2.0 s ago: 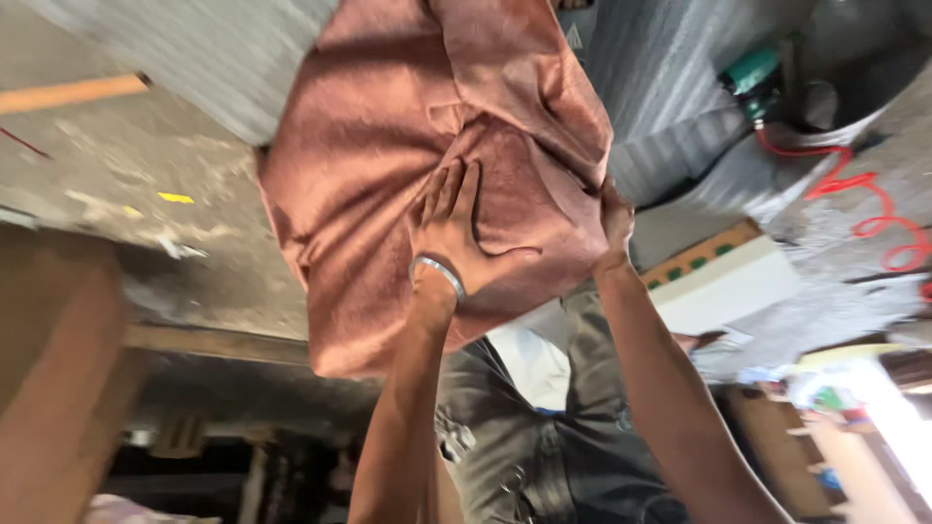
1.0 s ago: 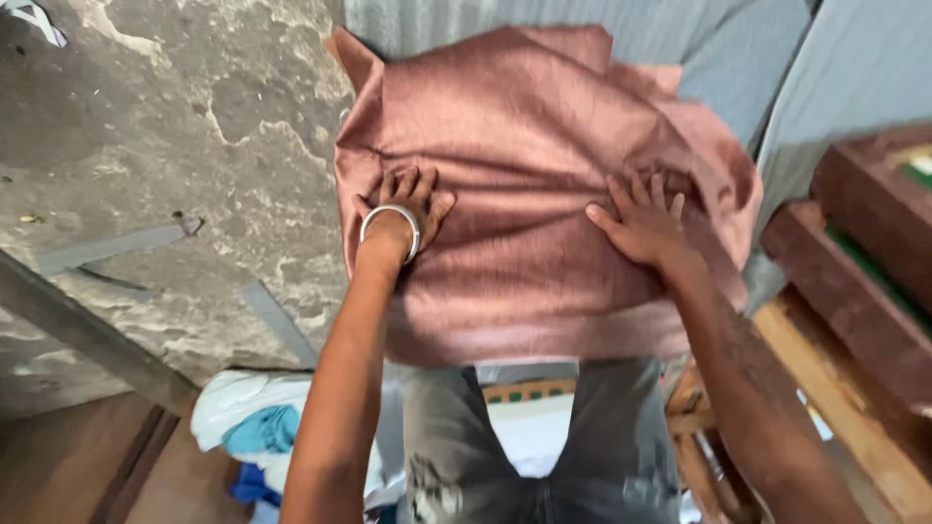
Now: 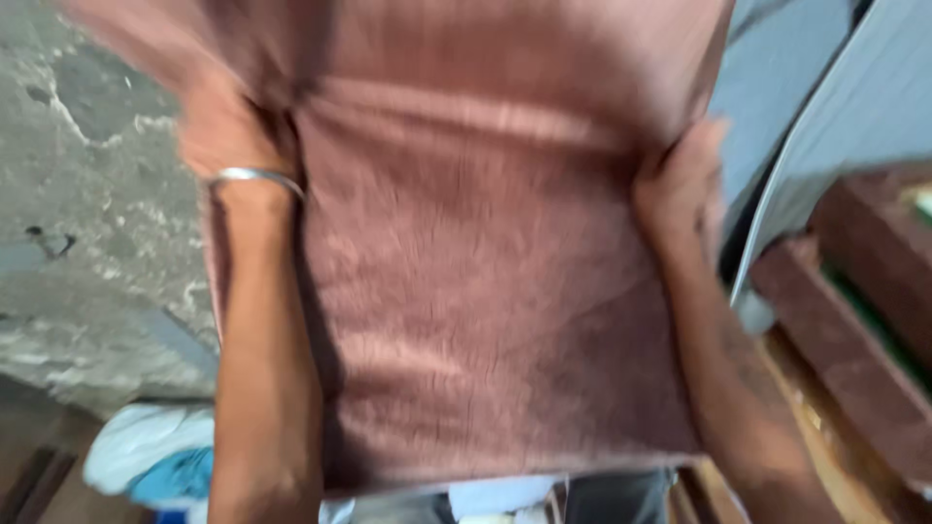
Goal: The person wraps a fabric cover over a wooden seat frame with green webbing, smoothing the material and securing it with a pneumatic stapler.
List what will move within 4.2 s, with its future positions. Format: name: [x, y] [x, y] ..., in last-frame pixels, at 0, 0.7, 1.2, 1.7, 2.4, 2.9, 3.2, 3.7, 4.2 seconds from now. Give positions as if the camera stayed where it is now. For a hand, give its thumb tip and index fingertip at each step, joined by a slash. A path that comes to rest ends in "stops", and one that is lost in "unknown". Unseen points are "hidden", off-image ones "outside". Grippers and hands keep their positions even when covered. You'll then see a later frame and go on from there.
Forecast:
pinkish-brown fabric cover: [481, 247] [458, 214] [466, 193] [472, 226] [471, 219] [462, 203] [462, 206] [464, 196] [465, 211]
left hand: [271, 138]/[245, 93] [291, 141]/[262, 146] [124, 15]/[124, 9] [264, 116]/[203, 121] [294, 116]/[275, 136] [280, 109]/[261, 114] [292, 112]/[271, 143] [293, 87]/[277, 94] [271, 90]/[249, 123]
right hand: [660, 129]/[710, 94] [642, 120]/[638, 141] [769, 13]/outside [639, 109]/[685, 94] [649, 131]/[664, 142] [645, 122]/[651, 138] [640, 138]/[624, 155] [649, 114]/[658, 125] [648, 119]/[664, 150]

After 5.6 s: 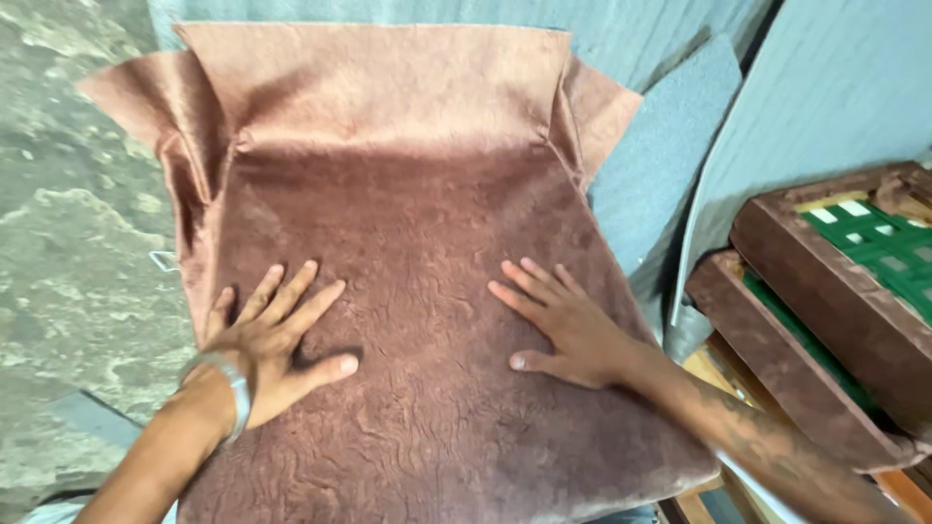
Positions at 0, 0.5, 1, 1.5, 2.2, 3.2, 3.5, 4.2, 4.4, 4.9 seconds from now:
pinkish-brown fabric cover: [415, 277] [413, 273] [409, 306] [422, 308] [525, 430] [448, 337] [431, 331] [449, 390] [441, 394] outside
left hand: [351, 362]/[336, 280] [294, 207]/[265, 167] [236, 315]/[200, 292] [210, 434]/[183, 417] [459, 473]/[479, 358] [208, 456]/[147, 365] [139, 397]/[150, 339] outside/[287, 469] outside/[267, 474] outside
right hand: [505, 359]/[491, 278] [527, 213]/[524, 170] [649, 311]/[637, 294] [649, 369]/[611, 355] [490, 520]/[436, 472] [406, 477]/[376, 429] [413, 449]/[378, 440] [480, 464]/[458, 446] [471, 482]/[447, 449] [486, 521]/[482, 502]

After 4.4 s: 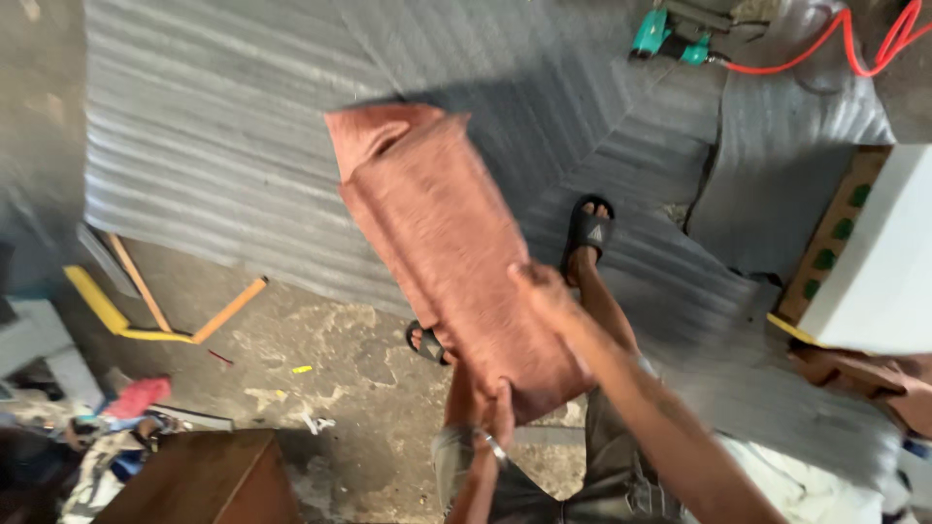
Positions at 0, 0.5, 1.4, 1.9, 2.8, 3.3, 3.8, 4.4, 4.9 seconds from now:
pinkish-brown fabric cover: [459, 255] [430, 240] [401, 223] [444, 280] [439, 292] [402, 252] [380, 266] [395, 249] [397, 233]
wooden seat frame with green webbing: hidden [500, 202] [488, 207] [488, 214] [481, 219] [483, 223] [462, 231] [470, 212] [475, 205]
left hand: [504, 379]/[476, 367] [492, 246]/[473, 198] [441, 276]/[455, 274] [448, 269]/[459, 262] [471, 264]/[478, 252] [484, 293]/[470, 286] [456, 291]/[438, 298] [491, 274]/[472, 280] [499, 292]/[483, 278]
right hand: [515, 270]/[512, 270] [500, 280]/[500, 273] [493, 314]/[502, 301] [490, 304]/[498, 308] [468, 310]/[468, 320] [472, 306]/[475, 318] [461, 316]/[465, 331] [482, 319]/[500, 302] [477, 318]/[483, 305]

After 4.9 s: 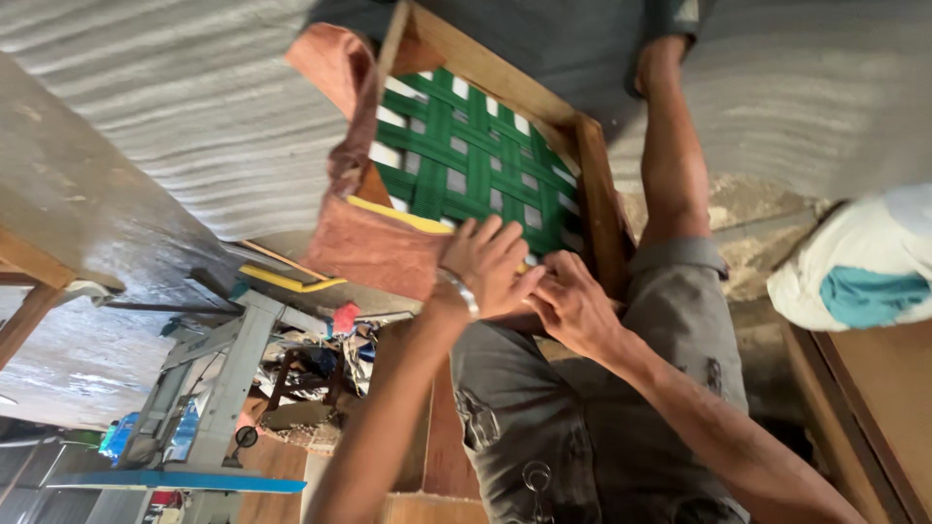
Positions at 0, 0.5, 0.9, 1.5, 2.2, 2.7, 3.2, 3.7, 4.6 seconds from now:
pinkish-brown fabric cover: [400, 255] [394, 263] [409, 274] [407, 261] [399, 274] [399, 281] [404, 277] [414, 267] [425, 217]
wooden seat frame with green webbing: [473, 160] [492, 170] [500, 169] [496, 159] [488, 161] [486, 162] [484, 158] [491, 158] [474, 142]
left hand: [539, 270]/[516, 254] [482, 306]/[489, 295] [500, 291]/[499, 288] [518, 252]/[499, 260] [496, 254]/[485, 258] [496, 254]/[493, 236] [514, 294]/[512, 264] [513, 287]/[512, 263] [561, 226]/[531, 226]
right hand: [527, 297]/[528, 283] [518, 319]/[540, 315] [531, 298]/[549, 301] [528, 261]/[550, 273] [503, 274]/[510, 280] [500, 283]/[503, 285] [510, 277]/[519, 290] [587, 316]/[584, 290] [552, 258]/[562, 218]

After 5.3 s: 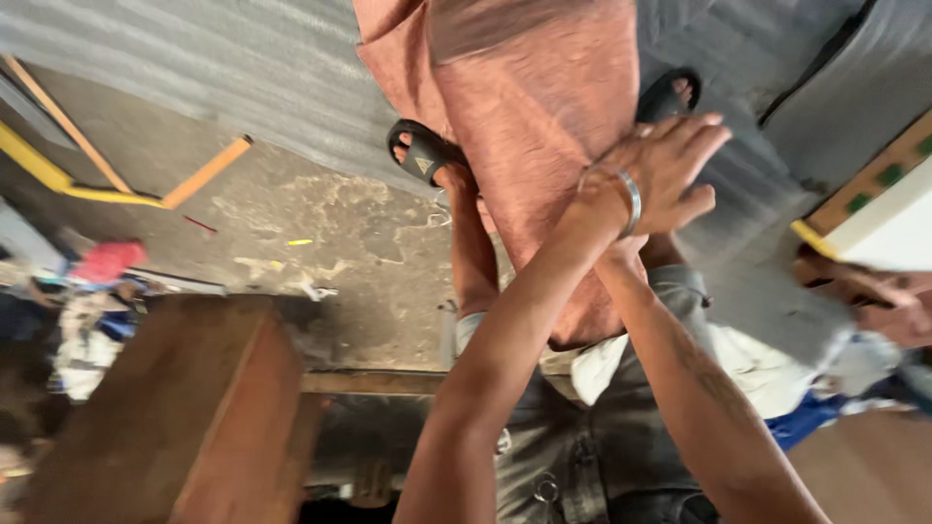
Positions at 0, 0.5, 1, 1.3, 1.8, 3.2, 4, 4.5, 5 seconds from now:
pinkish-brown fabric cover: [532, 146] [527, 128] [555, 156] [568, 152] [555, 139] [500, 110] [573, 47] [550, 42] [547, 29]
wooden seat frame with green webbing: hidden hidden hidden hidden hidden [579, 75] [657, 28] [646, 31] [649, 14]
left hand: [713, 192]/[723, 120] [474, 170]/[423, 130] [563, 42]/[521, 21] [575, 12]/[531, 20] [579, 25]/[527, 12] outside outside/[564, 2] [530, 24]/[572, 11] [539, 19]/[573, 6]
right hand: [592, 189]/[608, 171] [665, 168]/[656, 157] [671, 174]/[656, 160] [672, 174]/[662, 167] [659, 176]/[661, 162] [582, 191]/[569, 195] [584, 90]/[611, 45] [568, 93]/[585, 65] [566, 99]/[594, 82]

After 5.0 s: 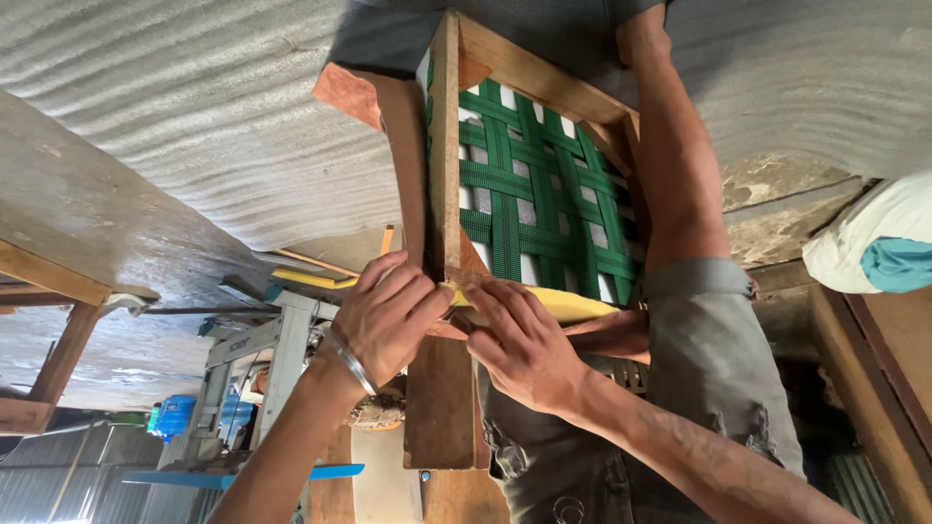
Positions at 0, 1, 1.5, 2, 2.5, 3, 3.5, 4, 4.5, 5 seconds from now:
pinkish-brown fabric cover: [437, 323] [467, 297] [462, 307] [473, 300] [486, 294] [470, 297] [476, 297] [472, 302] [486, 280] [479, 275]
wooden seat frame with green webbing: [539, 189] [540, 173] [555, 175] [562, 171] [567, 170] [564, 182] [565, 180] [540, 185] [511, 180] [464, 168]
left hand: [432, 311]/[449, 287] [448, 273]/[469, 253] [459, 288]/[469, 278] [466, 289]/[473, 270] [488, 244]/[457, 241] [474, 229]/[464, 227] [467, 236]/[451, 228] [478, 236]/[456, 219] [344, 251]/[350, 227] [398, 321]/[397, 269]
right hand: [481, 342]/[487, 336] [482, 305]/[493, 271] [488, 307]/[492, 291] [506, 303]/[515, 291] [499, 269]/[517, 265] [483, 250]/[497, 259] [460, 248]/[462, 271] [453, 249]/[455, 272] [502, 236]/[508, 252] [520, 225]/[515, 238]

